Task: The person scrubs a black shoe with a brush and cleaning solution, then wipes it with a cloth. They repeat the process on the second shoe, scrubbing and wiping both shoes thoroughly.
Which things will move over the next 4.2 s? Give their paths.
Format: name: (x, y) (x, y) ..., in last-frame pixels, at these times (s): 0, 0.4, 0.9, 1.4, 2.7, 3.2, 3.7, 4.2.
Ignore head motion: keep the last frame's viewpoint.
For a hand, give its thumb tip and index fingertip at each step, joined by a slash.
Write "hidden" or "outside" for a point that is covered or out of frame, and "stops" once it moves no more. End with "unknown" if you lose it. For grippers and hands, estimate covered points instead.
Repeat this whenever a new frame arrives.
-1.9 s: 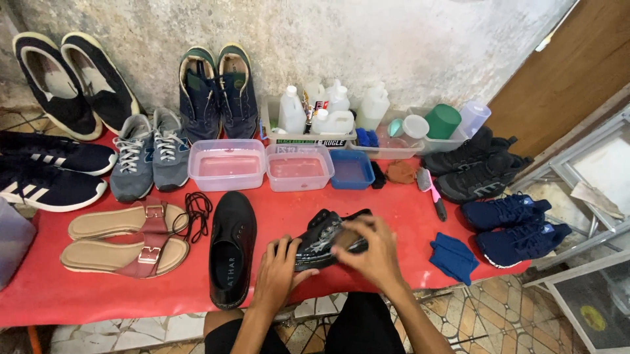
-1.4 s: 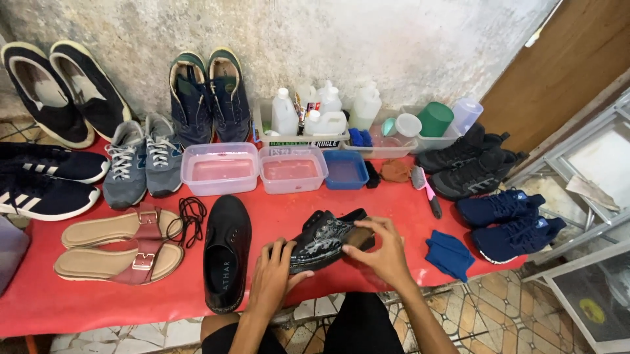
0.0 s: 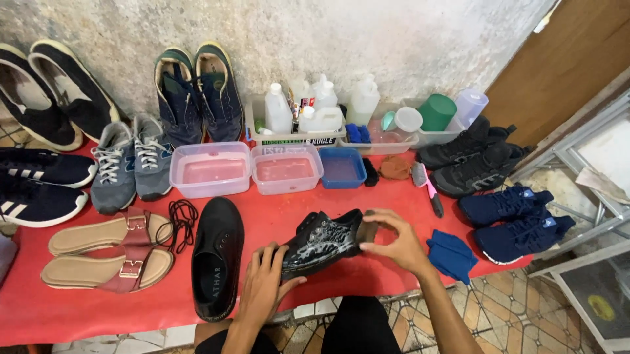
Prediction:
wooden shoe brush: (367, 231) (374, 225) (372, 228) (374, 222) (353, 238) (343, 247) (332, 250) (336, 247)
right hand: (362, 247)/(363, 220) (364, 238)/(376, 213) (366, 243)/(368, 217) (364, 237)/(372, 213) (339, 250)/(355, 228) (328, 261)/(344, 234) (316, 264)/(330, 238) (318, 262)/(336, 235)

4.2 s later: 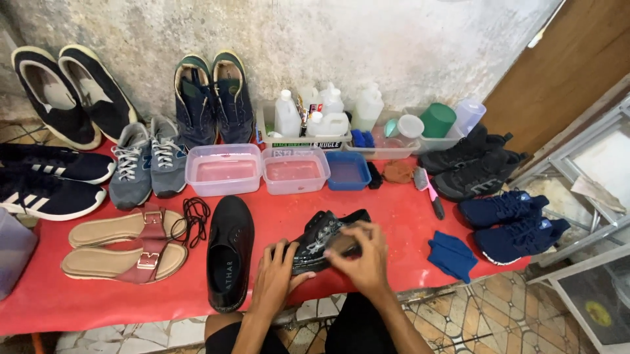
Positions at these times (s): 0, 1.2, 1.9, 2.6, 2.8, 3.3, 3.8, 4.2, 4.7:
black leather shoe: (318, 243) (334, 241) (330, 241) (333, 241) (332, 241) (325, 240) (319, 244) (317, 250) (318, 251)
wooden shoe brush: (343, 243) (381, 223) (372, 225) (373, 233) (374, 229) (362, 234) (344, 237) (322, 238) (326, 227)
right hand: (326, 257)/(342, 232) (376, 230)/(384, 213) (370, 235)/(373, 214) (364, 245)/(377, 223) (363, 235)/(380, 219) (347, 242)/(366, 226) (330, 247)/(343, 225) (307, 258)/(311, 232) (312, 244)/(322, 222)

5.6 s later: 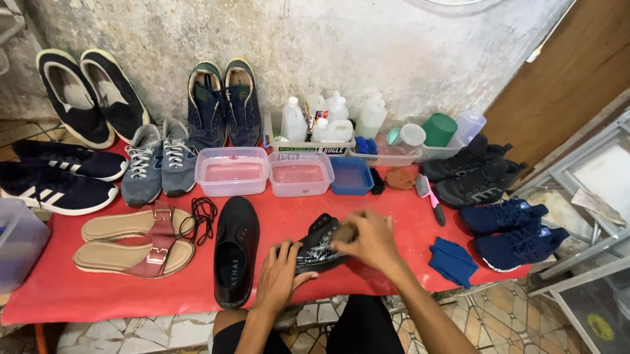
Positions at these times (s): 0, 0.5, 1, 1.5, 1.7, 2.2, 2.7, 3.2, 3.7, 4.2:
black leather shoe: (320, 246) (338, 242) (331, 245) (332, 245) (335, 245) (331, 255) (367, 281) stops
wooden shoe brush: (345, 234) (409, 242) (407, 245) (414, 248) stops
orange cloth: (401, 179) (401, 179) (401, 179) (396, 179) (402, 173) (421, 210) (394, 256) (401, 242) (394, 246) (383, 251)
left hand: (320, 274)/(301, 244) (317, 274)/(300, 244) (304, 280)/(289, 247) (291, 258)/(292, 251) (312, 278)/(293, 252) (307, 286)/(296, 256) (383, 257)/(383, 238) (396, 249)/(392, 247) (399, 260)/(401, 254) (372, 228)/(369, 228)
right hand: (330, 248)/(340, 228) (399, 246)/(420, 235) (398, 239)/(410, 228) (397, 184)/(394, 182) (412, 170)/(412, 171) (453, 191)/(457, 196) (393, 242)/(402, 241) (408, 233)/(403, 231) (396, 265)/(397, 219) (386, 251)/(400, 239)

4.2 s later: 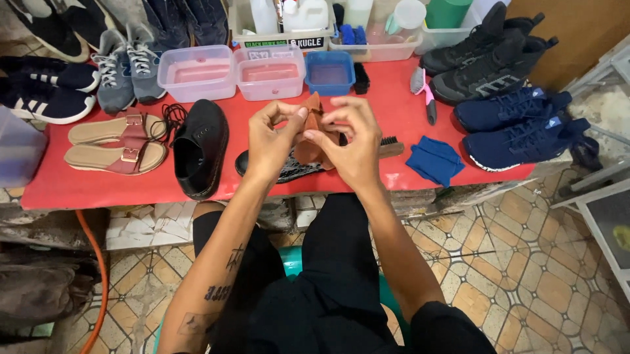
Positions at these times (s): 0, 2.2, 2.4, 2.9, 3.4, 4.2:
orange cloth: (312, 133) (361, 143) (355, 135) (356, 135) (318, 145) (310, 124)
left hand: (302, 110)/(303, 111) (364, 207)/(368, 203) (333, 179)/(325, 176) (303, 129)/(307, 133) (269, 108)/(260, 107) (261, 111)/(253, 80)
right hand: (308, 130)/(325, 118) (361, 85)/(360, 118) (359, 86)/(352, 110) (360, 106)/(353, 101) (372, 108)/(365, 94) (374, 113)/(374, 99)

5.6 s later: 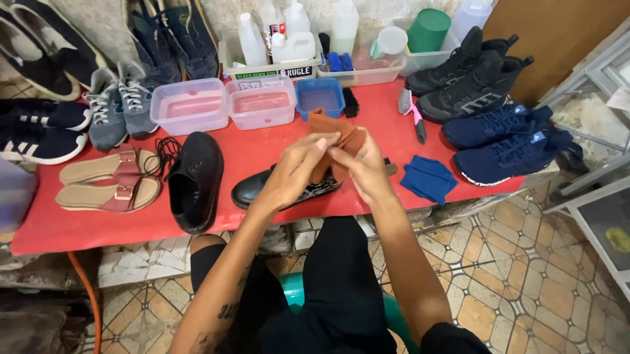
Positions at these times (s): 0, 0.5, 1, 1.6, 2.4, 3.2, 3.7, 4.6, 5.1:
black leather shoe: (293, 191) (293, 191) (293, 191) (296, 184) (285, 164) (287, 159) (285, 160) (285, 164) (296, 154)
orange cloth: (333, 141) (322, 153) (311, 172) (372, 176) (318, 142) (276, 158) (327, 149) (303, 148) (261, 167)
left hand: (322, 140)/(341, 139) (321, 143)/(313, 131) (315, 154)/(306, 128) (266, 215)/(279, 171) (278, 194)/(260, 150) (275, 191)/(258, 157) stops
right hand: (329, 150)/(340, 128) (346, 159)/(342, 133) (325, 161)/(317, 141) (396, 160)/(379, 161) (311, 152)/(312, 132) (283, 176)/(279, 150) (318, 157)/(327, 139) (301, 167)/(298, 144) (269, 188)/(267, 171)

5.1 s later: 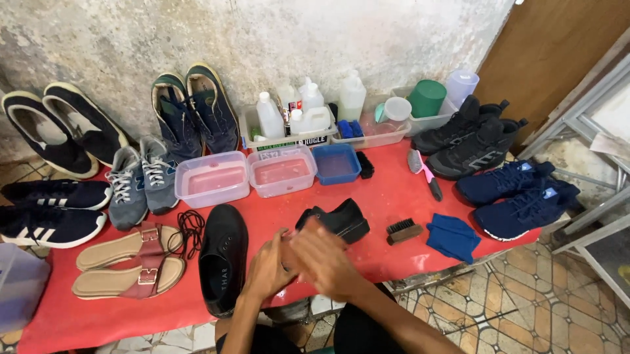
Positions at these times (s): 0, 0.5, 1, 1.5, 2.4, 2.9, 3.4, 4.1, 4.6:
black leather shoe: (327, 226) (310, 231) (318, 227) (318, 231) (318, 231) (320, 226) (318, 234) (317, 235) (326, 225)
orange cloth: (300, 246) (328, 227) (316, 246) (346, 230) (346, 224) (306, 237) (311, 233) (344, 208) (302, 246)
right hand: (310, 267)/(305, 249) (307, 255)/(317, 236) (318, 263)/(316, 236) (336, 247)/(340, 225) (335, 230)/(332, 225) (305, 262)/(298, 234) (305, 247)/(299, 222) (342, 216)/(349, 200) (301, 267)/(294, 239)

